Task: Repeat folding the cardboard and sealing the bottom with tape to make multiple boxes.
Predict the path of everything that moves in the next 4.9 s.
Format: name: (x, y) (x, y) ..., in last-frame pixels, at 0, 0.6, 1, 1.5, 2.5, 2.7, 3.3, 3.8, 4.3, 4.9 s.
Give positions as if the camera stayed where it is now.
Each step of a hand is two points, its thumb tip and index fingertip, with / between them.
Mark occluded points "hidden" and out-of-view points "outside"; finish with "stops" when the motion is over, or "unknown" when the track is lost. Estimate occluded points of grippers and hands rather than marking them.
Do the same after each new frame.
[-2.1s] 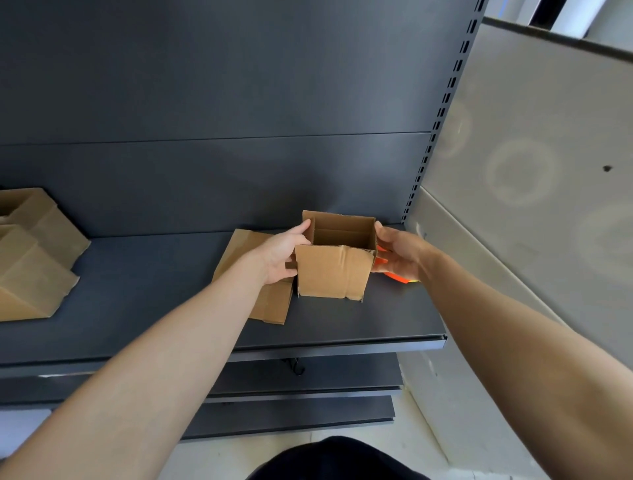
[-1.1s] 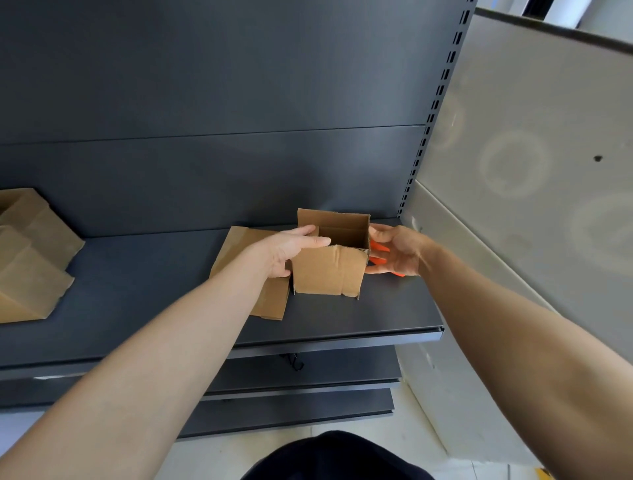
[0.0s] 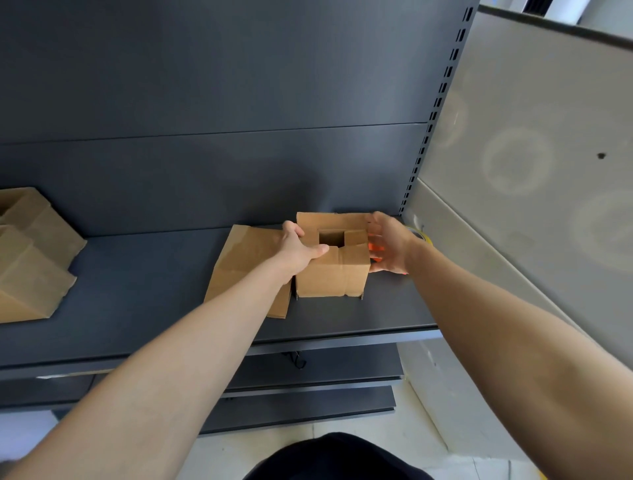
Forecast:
orange tape dispenser with tape roll: (394, 253) (394, 253) (394, 253) (394, 253) (394, 253) (394, 253) (393, 230) (361, 210) (348, 213) (344, 213)
left hand: (324, 245)/(301, 233) (324, 240)/(321, 234) (325, 239)/(325, 231) (317, 236)/(300, 221) (317, 235)/(303, 225) (333, 243)/(309, 229) (325, 236)/(312, 226) (323, 238)/(314, 228) (306, 186)/(323, 210) (304, 192)/(310, 197)
right hand: (364, 223)/(349, 229) (355, 240)/(350, 233) (353, 239)/(351, 231) (350, 239)/(349, 233) (359, 247)/(349, 233) (359, 246)/(349, 234) (403, 237)/(399, 231) (366, 176)/(370, 203) (356, 175)/(365, 201) (353, 174)/(364, 198)

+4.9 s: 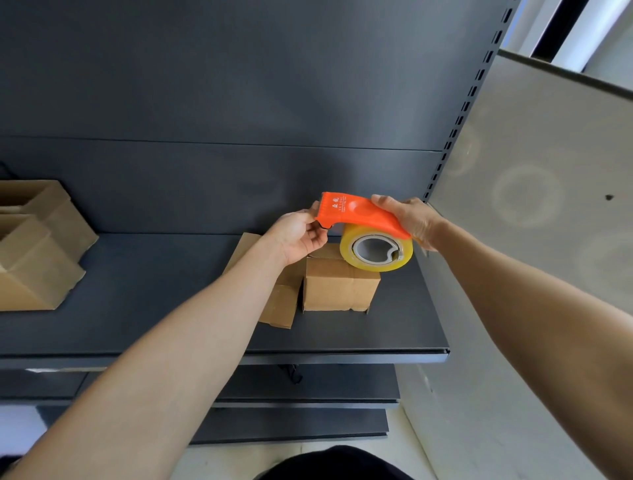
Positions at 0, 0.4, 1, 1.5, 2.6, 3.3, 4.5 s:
orange tape dispenser with tape roll: (368, 231) (368, 231) (371, 233) (367, 235) (388, 240) (377, 241) (376, 241)
left hand: (321, 207)/(326, 213) (309, 226)/(321, 233) (321, 235)/(323, 234) (313, 236)/(317, 234) (313, 243)/(307, 250) (302, 254)/(297, 259) (306, 253)/(307, 280)
right hand: (371, 194)/(379, 218) (370, 195)/(378, 219) (358, 197)/(371, 220) (358, 209)/(369, 221) (364, 225)/(388, 229) (349, 227)/(377, 226) (349, 222)/(372, 226)

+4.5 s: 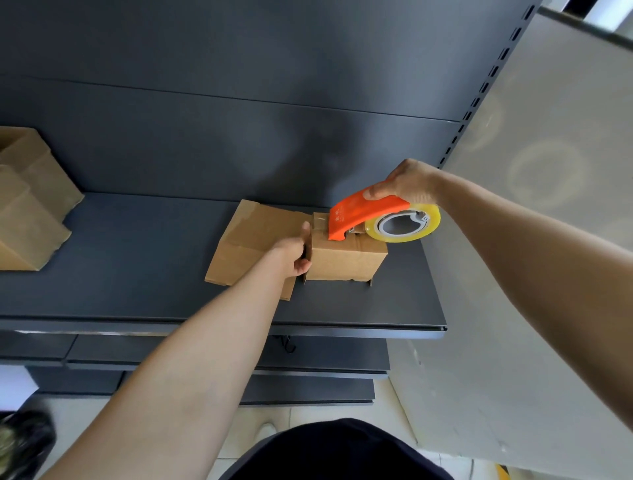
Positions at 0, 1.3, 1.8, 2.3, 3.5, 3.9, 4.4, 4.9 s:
small brown cardboard box: (345, 249) (347, 243) (358, 243) stops
orange tape dispenser with tape roll: (388, 214) (442, 217) (470, 225) (478, 235) (408, 243) stops
left hand: (309, 224)/(309, 252) (322, 205)/(327, 204) (336, 207)/(339, 206) (337, 208)/(340, 206) (339, 207)/(326, 199) (339, 207)/(325, 208) (343, 210)/(331, 222) (333, 211)/(322, 218)
right hand: (360, 192)/(383, 198) (429, 200)/(448, 203) (471, 208)/(475, 216) (473, 223)/(484, 226) (403, 241)/(417, 234) (398, 210)/(406, 225) (372, 226)/(383, 230) (386, 212)/(383, 228)

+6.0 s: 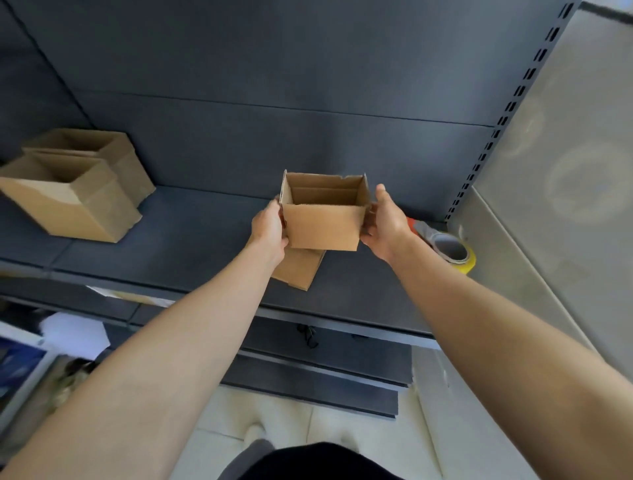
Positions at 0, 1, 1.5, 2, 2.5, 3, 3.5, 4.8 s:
small brown cardboard box: (324, 213) (172, 181) stops
second brown cardboard box: (295, 263) (295, 263) (295, 263) (294, 245) (320, 242) (378, 232) (380, 251) (374, 255)
left hand: (277, 202)/(286, 202) (132, 175)/(141, 179) (149, 179)/(154, 188) (259, 221)/(256, 225) (289, 231)/(286, 234) (358, 168)/(331, 163) (356, 203)/(345, 199) (364, 219)/(350, 228)
right hand: (374, 185)/(355, 202) (190, 160)/(198, 177) (205, 163)/(214, 179) (306, 218)/(312, 231) (328, 230)/(333, 231) (378, 215)/(375, 199) (403, 205)/(423, 229) (410, 219)/(416, 218)

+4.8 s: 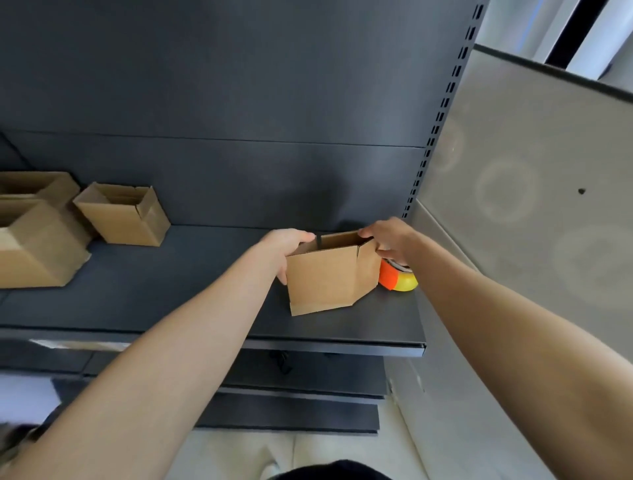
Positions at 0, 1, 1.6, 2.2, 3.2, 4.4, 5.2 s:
left hand: (317, 239)/(305, 249) (301, 250)/(297, 249) (307, 249)/(301, 248) (308, 263)/(313, 250) (322, 270)/(321, 242) (330, 267)/(327, 252) (330, 261)/(325, 257)
right hand: (360, 235)/(366, 234) (368, 234)/(357, 235) (374, 245)/(357, 240) (375, 255)/(359, 242) (366, 251)/(358, 249) (365, 231)/(352, 247) (357, 264)/(348, 253)

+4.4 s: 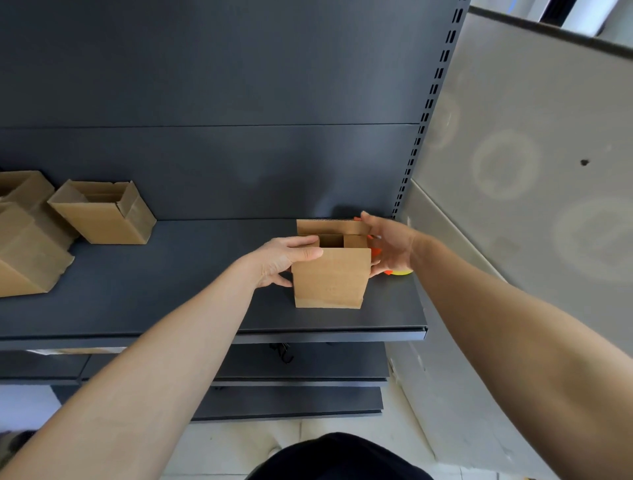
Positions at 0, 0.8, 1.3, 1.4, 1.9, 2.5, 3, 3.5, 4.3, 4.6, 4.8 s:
orange tape dispenser with tape roll: (385, 255) (385, 255) (385, 255) (395, 241) (413, 203) (330, 231) (320, 236) (316, 244) (307, 254) (268, 254) (257, 252)
left hand: (326, 256)/(321, 240) (326, 250)/(320, 246) (328, 247)/(319, 247) (328, 247)/(319, 246) (328, 248)/(319, 246) (305, 205)/(312, 223) (315, 202)/(320, 204) (314, 233)/(317, 226) (274, 216)/(293, 232) (278, 226)/(273, 236) (269, 229)/(268, 238)
right hand: (360, 216)/(348, 234) (354, 250)/(344, 240) (383, 265)/(391, 251) (380, 271)/(392, 258) (405, 195)/(405, 202) (363, 184)/(367, 207) (364, 186)/(371, 205) (352, 189)/(361, 209) (342, 206)/(367, 219) (322, 206)/(348, 216) (314, 203)/(340, 211)

